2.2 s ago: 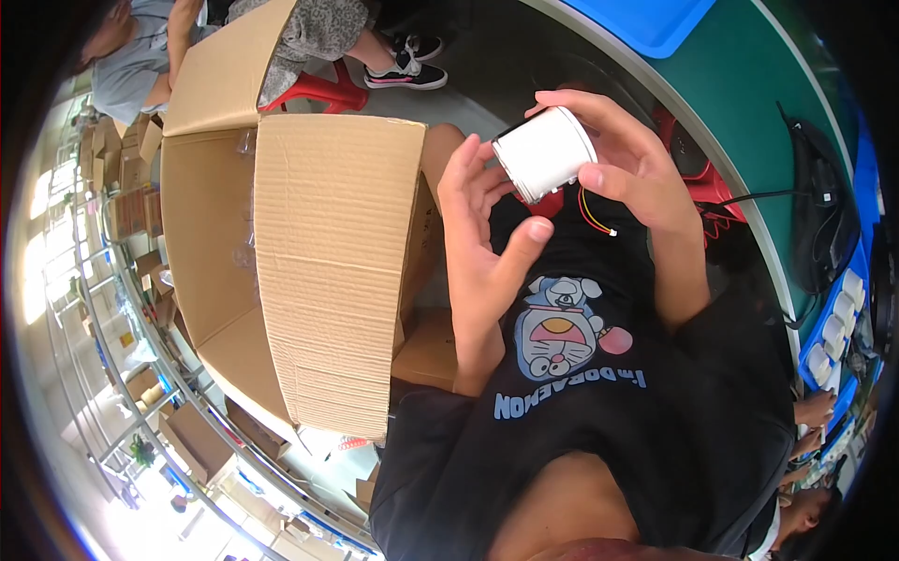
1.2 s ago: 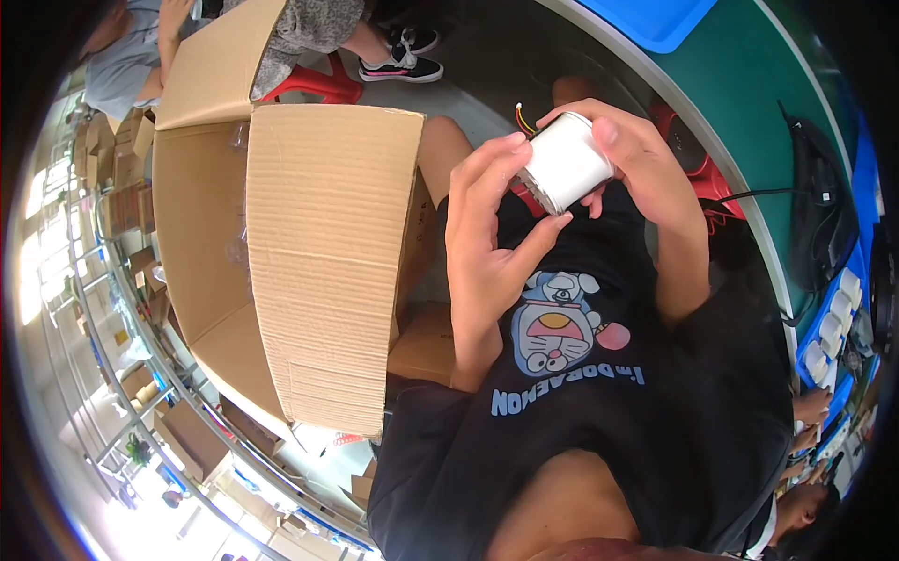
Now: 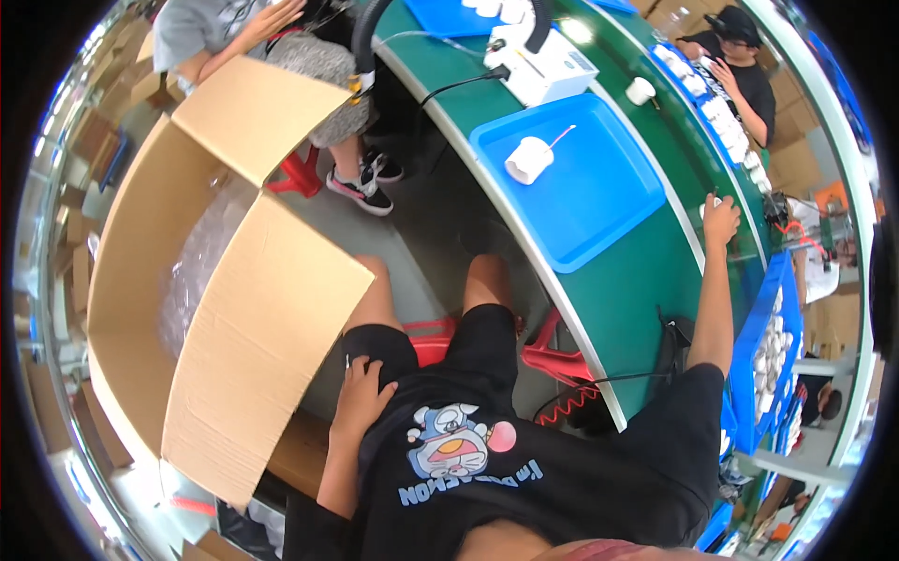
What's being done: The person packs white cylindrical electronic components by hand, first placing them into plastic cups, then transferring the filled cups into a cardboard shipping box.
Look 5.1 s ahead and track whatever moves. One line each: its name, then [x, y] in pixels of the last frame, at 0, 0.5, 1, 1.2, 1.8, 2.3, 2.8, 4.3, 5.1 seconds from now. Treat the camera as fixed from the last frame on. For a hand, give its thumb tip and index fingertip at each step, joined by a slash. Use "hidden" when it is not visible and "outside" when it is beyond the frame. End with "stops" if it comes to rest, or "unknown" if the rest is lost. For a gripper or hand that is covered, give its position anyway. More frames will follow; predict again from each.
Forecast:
white cylindrical component with wire: [528, 160] [528, 160] [570, 177] [579, 206] [484, 281] [485, 333] [501, 341] [493, 341] [478, 347]
clear plastic cup: hidden hidden hidden hidden [141, 349] [465, 364] [472, 360] [467, 339] [475, 350]
left hand: [396, 387]/[381, 365] [343, 439]/[344, 388] [227, 252]/[211, 239] [232, 250]/[214, 237] [132, 372]/[135, 332] [461, 399]/[473, 328] [461, 381]/[489, 327] [443, 325]/[459, 304] [452, 346]/[470, 318]
right hand: [711, 194]/[726, 198] [544, 132]/[558, 150] [586, 156]/[582, 151] [612, 185]/[599, 175] [512, 267]/[481, 258] [471, 349]/[484, 308] [510, 346]/[510, 321] [504, 371]/[525, 314] [500, 371]/[509, 319]

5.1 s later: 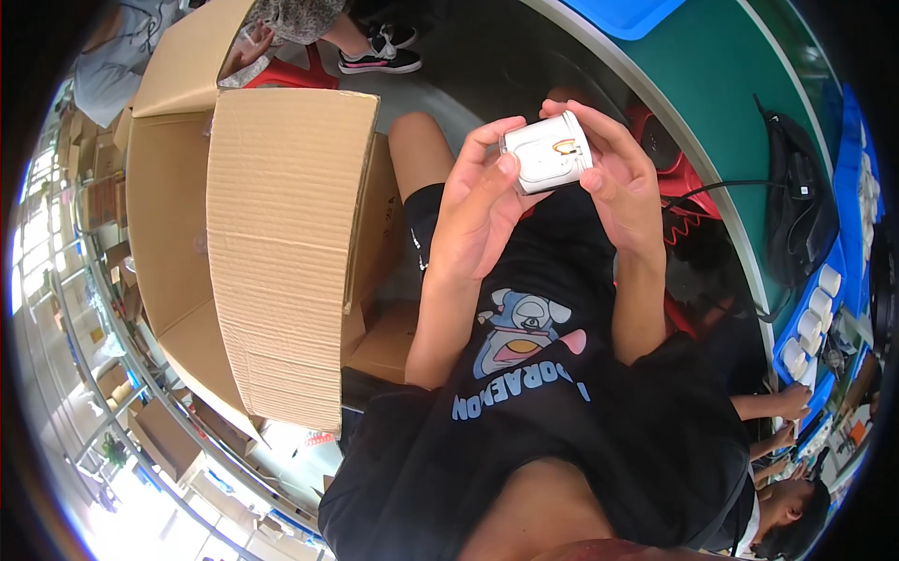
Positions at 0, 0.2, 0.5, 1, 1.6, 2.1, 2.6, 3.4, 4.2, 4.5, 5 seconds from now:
white cylindrical component with wire: [546, 153] [567, 157] [591, 166] [601, 192] [611, 172] [592, 183] [552, 198] [487, 233] [644, 12] hidden hidden
clear plastic cup: [541, 154] [564, 160] [589, 168] [600, 194] [609, 172] [589, 185] [550, 198] [485, 235] [644, 12] hidden hidden
left hand: [506, 153]/[523, 119] [530, 159]/[545, 136] [564, 174]/[560, 147] [620, 216]/[578, 166] [545, 147]/[595, 150] [518, 146]/[602, 165] [559, 179]/[538, 145] [557, 216]/[513, 156] [501, 157]/[503, 157] [507, 170]/[510, 168] [517, 165]/[513, 164]
right hand: [583, 174]/[574, 105] [609, 159]/[581, 108] [656, 144]/[594, 111] [709, 170]/[618, 135] [661, 117]/[599, 119] [637, 141]/[604, 134] [628, 123]/[581, 127] [596, 184]/[557, 112] [657, 85]/[679, 35] unknown

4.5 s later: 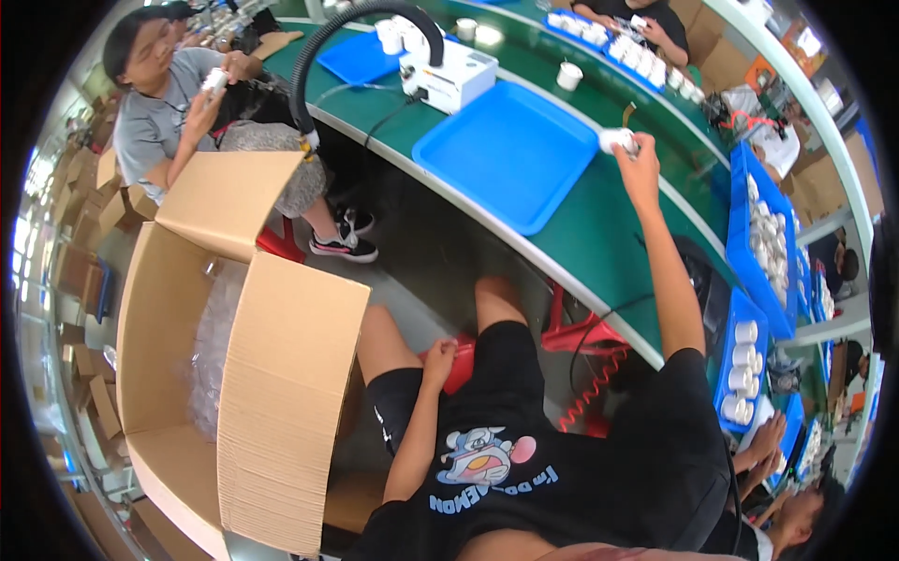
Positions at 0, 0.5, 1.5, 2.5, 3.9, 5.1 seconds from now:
white cylindrical component with wire: [617, 140] [656, 143] [640, 112] stops
clear plastic cup: [617, 140] [656, 143] [639, 112] stops
clear plastic cup: hidden hidden hidden hidden [367, 245] [507, 183]
left hand: [454, 344]/[456, 343] [462, 339]/[459, 338] [231, 313]/[217, 291] [231, 345]/[229, 343] [351, 277]/[348, 266] [523, 198]/[496, 168]
right hand: [617, 146]/[636, 138] [651, 153]/[669, 144] [630, 171]/[640, 178] [614, 171]/[629, 171] [613, 174]/[630, 169] [603, 174]/[620, 173]

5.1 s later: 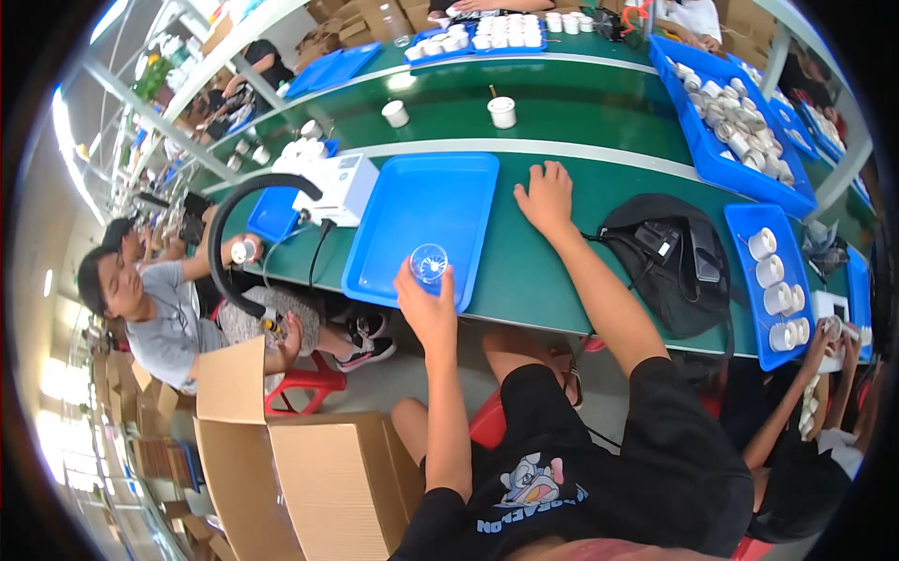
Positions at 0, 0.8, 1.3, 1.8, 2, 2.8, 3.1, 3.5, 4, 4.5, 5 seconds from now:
clear plastic cup: [428, 266] [424, 270] [411, 271] [430, 265] stops
left hand: [449, 272]/[410, 261] [441, 277]/[401, 264] [436, 275]/[394, 261] [446, 274]/[409, 261] [447, 266]/[404, 252] [514, 163]/[481, 133] [426, 106]/[400, 88] [356, 144]/[326, 117] [315, 167]/[289, 175] [310, 169]/[300, 179] [296, 175]/[279, 166]
right hand: [523, 185]/[540, 172] [515, 190]/[534, 175] [512, 185]/[530, 171] [518, 187]/[535, 172] [519, 186]/[535, 170] [517, 188]/[533, 175] [520, 191]/[535, 175] [528, 200]/[540, 180] [529, 205]/[540, 185] [527, 212]/[539, 189] [519, 210]/[532, 188]

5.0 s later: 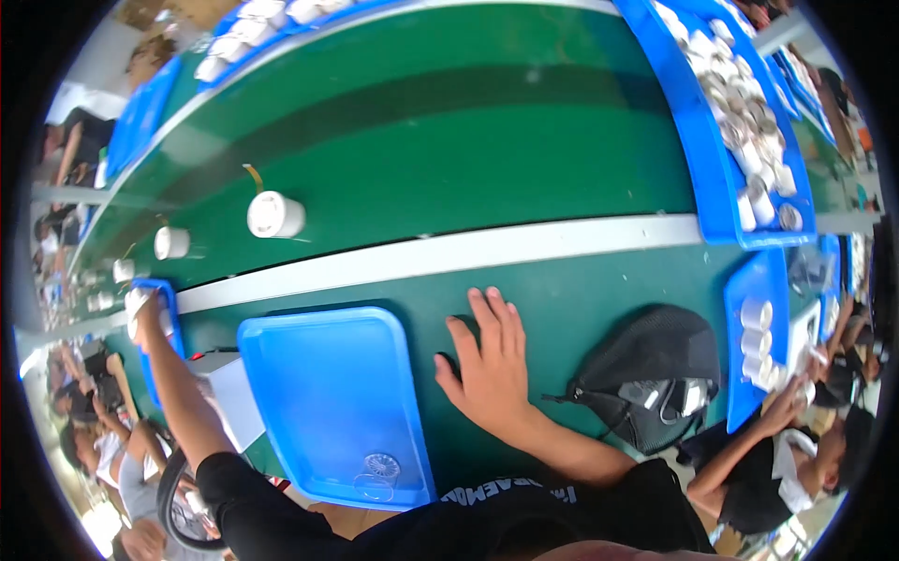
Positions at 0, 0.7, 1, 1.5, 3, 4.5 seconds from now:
white cylindrical component with wire: hidden hidden hidden hidden [301, 477] [351, 485]
white cylindrical component with wire: hidden [116, 264] [271, 328] [342, 400] [346, 429] [346, 429]
white cylindrical component with wire: hidden hidden [276, 366] [333, 427] [310, 416] [310, 416]
left hand: [161, 287]/[140, 285] [140, 237]/[110, 251] [301, 298]/[242, 262] [353, 361]/[279, 328] outside outside/[416, 555]
right hand: [449, 359]/[459, 322] [450, 345]/[463, 310] [440, 315]/[456, 286] [430, 309]/[447, 280] [306, 486]/[292, 469] [347, 483]/[344, 477]

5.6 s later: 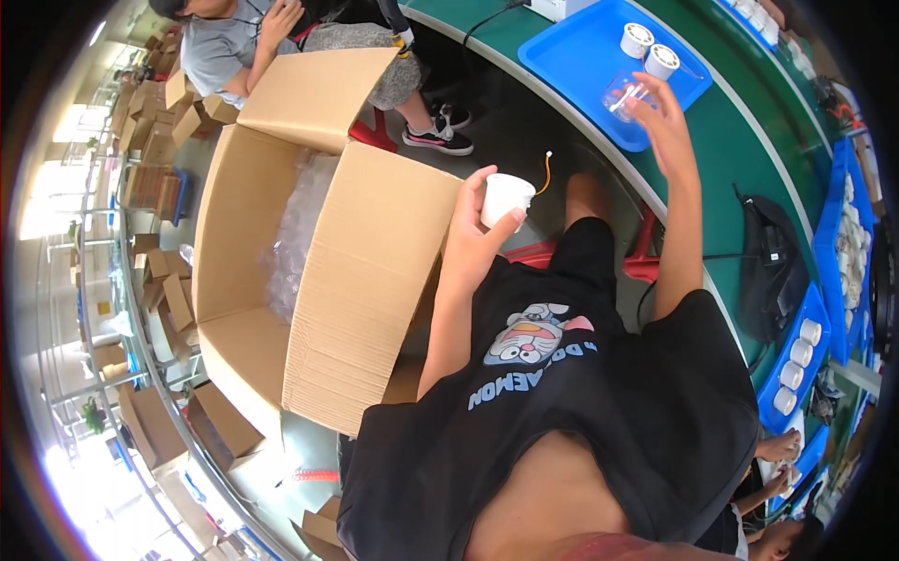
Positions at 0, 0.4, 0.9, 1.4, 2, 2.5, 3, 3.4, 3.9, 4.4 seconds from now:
clear plastic cup: [627, 98] [587, 141] [566, 184] [584, 181] [535, 200] [515, 213] [492, 230] [485, 240] [482, 239] [477, 254]
white cylindrical component with wire: [506, 202] [498, 172] [522, 189] [500, 199] [494, 207] [488, 211] [476, 229] [470, 239] [468, 238] [475, 244]
left hand: [522, 211]/[499, 169] [509, 191]/[492, 144] [526, 222]/[519, 161] [505, 223]/[497, 167] [515, 230]/[481, 171] [484, 229]/[464, 163] [442, 257]/[453, 174] [431, 274]/[449, 183] [425, 271]/[450, 183] [432, 223]/[485, 190]
right hand: [632, 97]/[634, 75] [606, 123]/[588, 116] [574, 148]/[559, 169] [603, 146]/[597, 157] [563, 170]/[537, 177] [529, 239]/[516, 185] [511, 253]/[493, 199] [496, 283]/[489, 206] [490, 282]/[485, 206] [473, 288]/[487, 193]

